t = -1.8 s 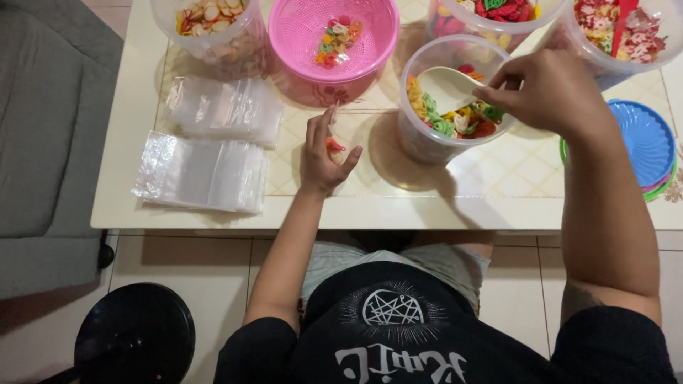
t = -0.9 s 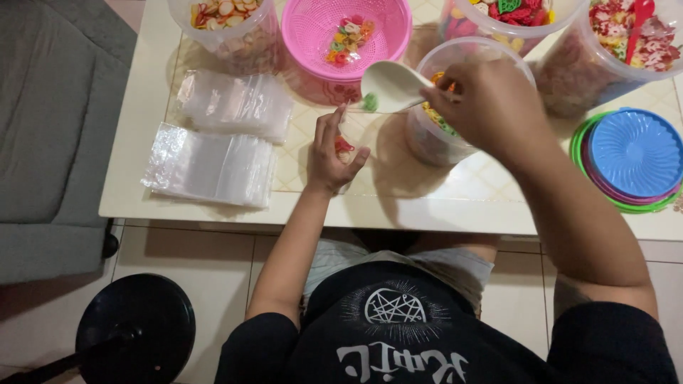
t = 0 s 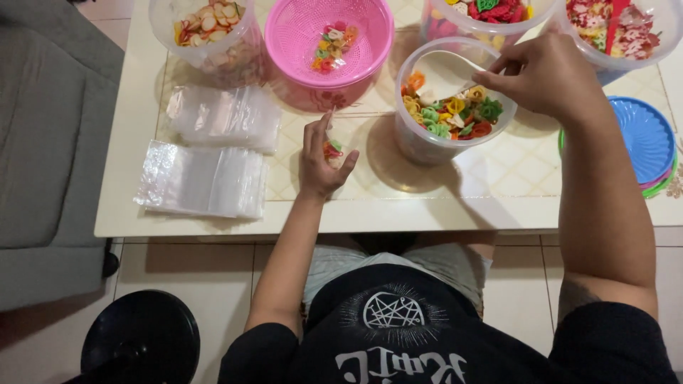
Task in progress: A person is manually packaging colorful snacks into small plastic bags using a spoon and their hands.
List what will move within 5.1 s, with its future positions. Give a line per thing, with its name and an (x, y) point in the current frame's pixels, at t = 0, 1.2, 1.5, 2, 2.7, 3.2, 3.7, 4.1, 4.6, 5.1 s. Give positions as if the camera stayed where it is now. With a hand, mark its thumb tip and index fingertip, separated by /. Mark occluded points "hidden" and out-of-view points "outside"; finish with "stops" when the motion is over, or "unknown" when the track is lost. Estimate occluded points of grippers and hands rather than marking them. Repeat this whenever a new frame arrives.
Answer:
white plastic spoon: (457, 73) (388, 93) (421, 56) (455, 73) (470, 64) (388, 93) (459, 82) (538, 97) stops
clear tub of multicolored ring snacks: (450, 102) (450, 102) (450, 102) (450, 102) (450, 102) (450, 102) (450, 102) (442, 103) (518, 104) (515, 103)
small clear plastic bag of snacks: (335, 147) (332, 147) (331, 149) (334, 148) (334, 148) (334, 147) (317, 135) (331, 148) (337, 145) (342, 138)
left hand: (356, 151)/(329, 113) (354, 153)/(327, 114) (354, 152)/(326, 115) (355, 152)/(329, 114) (355, 152)/(329, 114) (355, 154)/(328, 115) (327, 141)/(317, 116) (278, 128)/(340, 109) (308, 118)/(349, 103) (315, 107)/(351, 97)
right hand: (478, 78)/(496, 80) (407, 93)/(422, 95) (437, 64)/(458, 62) (475, 81)/(490, 81) (489, 73)/(504, 87) (404, 97)/(427, 100) (478, 89)/(491, 88) (427, 140)/(432, 132) (487, 135)/(506, 135) (360, 147)/(351, 144)

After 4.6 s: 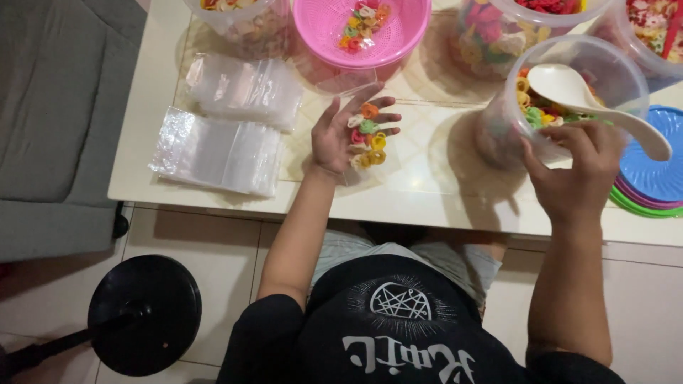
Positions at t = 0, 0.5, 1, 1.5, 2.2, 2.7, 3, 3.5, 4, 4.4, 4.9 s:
small clear plastic bag of snacks: (364, 130) (368, 124) (356, 117) (347, 118) (355, 117) (353, 120) (352, 118) (355, 117) (356, 118) (344, 131) (348, 128)
left hand: (337, 98)/(381, 87) (344, 88)/(383, 81) (367, 117)/(364, 107) (367, 117)/(364, 99) (355, 108)/(366, 99) (350, 108)/(360, 100) (329, 95)/(354, 95) (351, 106)/(356, 98) (368, 113)/(364, 107) (327, 119)/(354, 91) (320, 108)/(334, 95)
right hand: (524, 135)/(546, 137) (386, 134)/(376, 130) (360, 137)/(361, 127) (356, 147)/(358, 128) (359, 150)/(363, 129) (357, 145)/(359, 128) (360, 147)/(362, 126) (361, 140)/(365, 124) (368, 131)/(369, 124) (364, 144)/(361, 137) (360, 150)/(367, 115)

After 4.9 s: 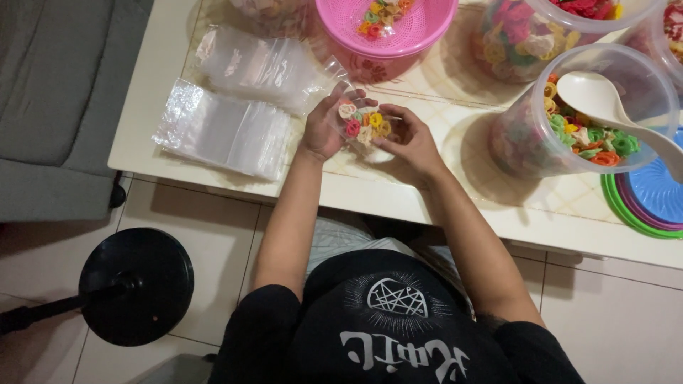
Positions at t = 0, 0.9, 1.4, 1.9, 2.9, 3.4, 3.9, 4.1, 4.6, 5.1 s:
white plastic spoon: (614, 112) (614, 112) (614, 112) (614, 112) (614, 112) (539, 101) (590, 78) (559, 88) stops
clear tub of multicolored ring snacks: (583, 114) (583, 114) (583, 114) (583, 114) (575, 114) (525, 115) stops
small clear plastic bag of snacks: (361, 119) (376, 114) (364, 118) (372, 111) (385, 128) stops
left hand: (335, 96)/(350, 83) (367, 93)/(377, 82) (351, 86)/(367, 78) (409, 120)/(354, 76) (411, 147)/(393, 93) (408, 146)/(396, 88) (407, 148)/(392, 88) stops
right hand: (371, 144)/(382, 108) (376, 138)/(385, 123) (384, 130)/(385, 124) (384, 135)/(391, 118) (673, 117)/(655, 124) (563, 103)/(579, 116) (617, 85)/(639, 73) (589, 100)/(597, 95) (587, 98)/(593, 100) (589, 98)/(602, 104)

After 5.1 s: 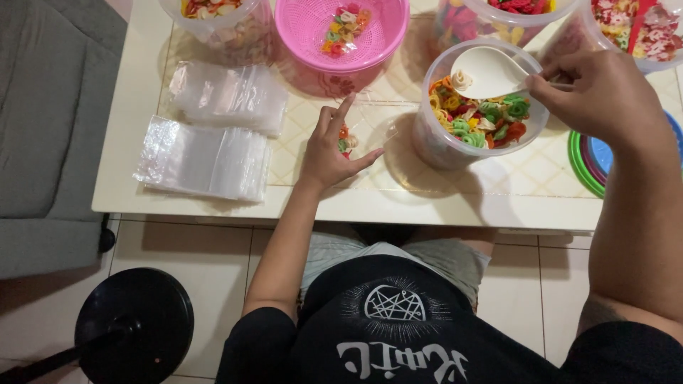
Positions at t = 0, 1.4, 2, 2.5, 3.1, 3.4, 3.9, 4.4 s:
white plastic spoon: (505, 75) (492, 76) (494, 82) (489, 69) (506, 85) (481, 101) (482, 85) (481, 70)
small clear plastic bag of snacks: (353, 137) (365, 137) (368, 137) (369, 137) (362, 136) (362, 132) stops
left hand: (381, 153)/(352, 94) (394, 156)/(360, 94) (394, 156)/(362, 95) (396, 157)/(364, 95) (389, 152)/(357, 92) (388, 148)/(355, 90) stops
right hand: (533, 83)/(547, 88) (513, 89)/(531, 86) (517, 91)/(528, 97) (517, 77)/(530, 85) (528, 90)/(545, 80) (505, 103)/(519, 111) (505, 90)/(521, 98) (501, 71)/(521, 73)

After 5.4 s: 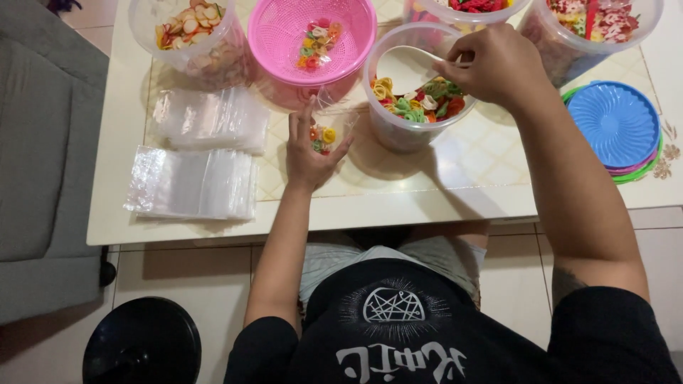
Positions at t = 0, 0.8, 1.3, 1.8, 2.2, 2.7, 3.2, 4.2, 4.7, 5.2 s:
white plastic spoon: (420, 67) (400, 38) (384, 37) (425, 77) (430, 77) (430, 81) (434, 84) (365, 63) (424, 77) (418, 50)
left hand: (351, 137)/(312, 96) (346, 138)/(305, 100) stops
right hand: (438, 65)/(451, 69) (421, 41)/(438, 50) (402, 40)/(419, 41) (446, 75)/(464, 75) (450, 77)/(469, 82) (450, 79)/(470, 83) (451, 82)/(471, 87) (383, 64)/(409, 71) (442, 79)/(462, 80) (443, 52)/(463, 69)

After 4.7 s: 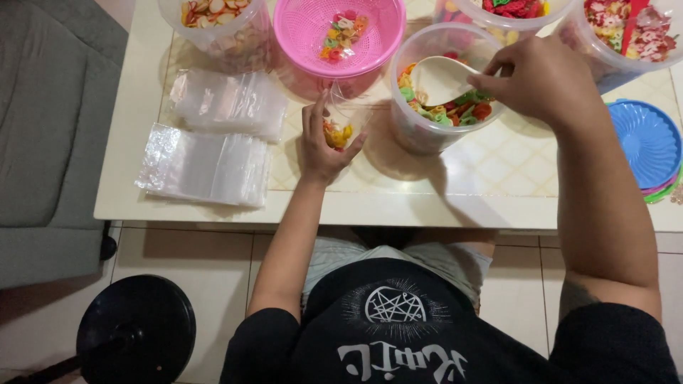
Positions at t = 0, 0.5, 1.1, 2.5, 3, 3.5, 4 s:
white plastic spoon: (454, 79) (453, 51) (430, 42) (402, 61) (455, 70) (536, 93) (536, 93)
clear tub of multicolored ring snacks: (446, 91) (446, 91) (446, 91) (446, 91) (446, 91) (458, 95) (517, 101)
small clear plastic bag of snacks: (340, 128) (341, 128) (340, 129) (339, 128) (323, 120) (353, 121) (366, 127)
left hand: (366, 134)/(324, 93) (366, 134)/(325, 94) (366, 135)/(323, 94) (364, 136)/(322, 95) (322, 123)/(296, 92) (358, 115)/(346, 97) (373, 138)/(362, 105)
right hand: (473, 82)/(492, 85) (479, 55)/(497, 74) (452, 49)/(467, 51) (421, 65)/(439, 72) (462, 79)/(482, 62) (435, 132)/(456, 131) (468, 159)/(479, 153)

